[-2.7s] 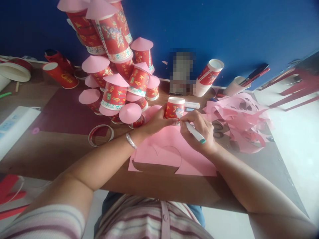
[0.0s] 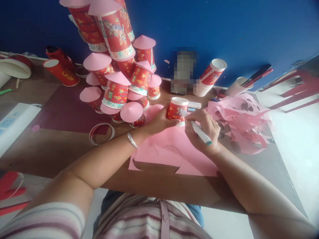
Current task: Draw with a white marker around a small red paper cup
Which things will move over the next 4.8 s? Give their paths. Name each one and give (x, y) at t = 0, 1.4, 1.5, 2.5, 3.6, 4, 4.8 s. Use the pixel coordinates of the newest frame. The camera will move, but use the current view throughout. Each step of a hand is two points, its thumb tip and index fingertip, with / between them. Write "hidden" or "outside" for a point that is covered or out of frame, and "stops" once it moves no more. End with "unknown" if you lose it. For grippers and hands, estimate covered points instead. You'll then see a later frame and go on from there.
left hand: (185, 121)/(183, 110) (182, 119)/(182, 112) (180, 118)/(181, 110) (181, 114)/(181, 112) (182, 119)/(180, 113) stops
right hand: (189, 119)/(184, 121) (186, 120)/(186, 120) (189, 118)/(190, 117) (190, 117)/(189, 118) (188, 116)/(188, 116) (188, 116)/(189, 117) (188, 119)/(187, 122)

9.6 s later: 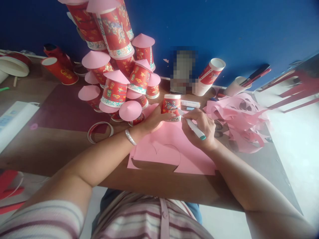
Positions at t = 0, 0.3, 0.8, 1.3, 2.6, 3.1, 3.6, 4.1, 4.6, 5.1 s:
left hand: (177, 115)/(176, 112) (177, 115)/(176, 111) (181, 118)/(177, 105) (183, 120)/(179, 106) (178, 115)/(176, 106) (177, 114)/(177, 105) (180, 116)/(179, 106) (182, 120)/(180, 105) (181, 118)/(179, 106) (178, 115)/(176, 105)

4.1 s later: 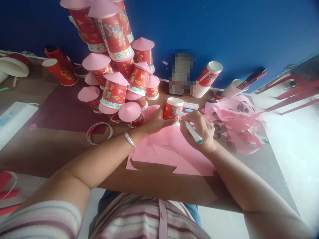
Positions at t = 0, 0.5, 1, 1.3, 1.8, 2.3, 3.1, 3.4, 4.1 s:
left hand: (181, 121)/(179, 107) (180, 119)/(177, 107) (177, 116)/(175, 107) (178, 117)/(176, 108) (176, 115)/(174, 107) (176, 118)/(174, 107) (181, 121)/(177, 108) (179, 119)/(176, 106) (176, 117)/(174, 108)

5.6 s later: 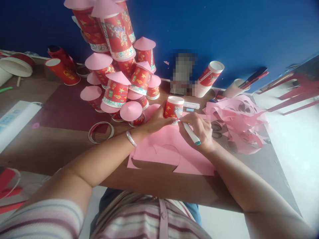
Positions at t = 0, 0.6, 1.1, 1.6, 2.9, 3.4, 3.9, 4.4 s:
white marker with green end: (191, 133) (191, 133) (190, 132) (191, 132) (188, 133) (188, 133) (194, 134) (194, 113)
right hand: (182, 121)/(178, 122) (182, 120)/(179, 121) (184, 120)/(180, 123) (185, 120)/(181, 124) (181, 121)/(179, 125) (181, 122)/(178, 124) (185, 121)/(180, 121) (182, 117)/(183, 110)

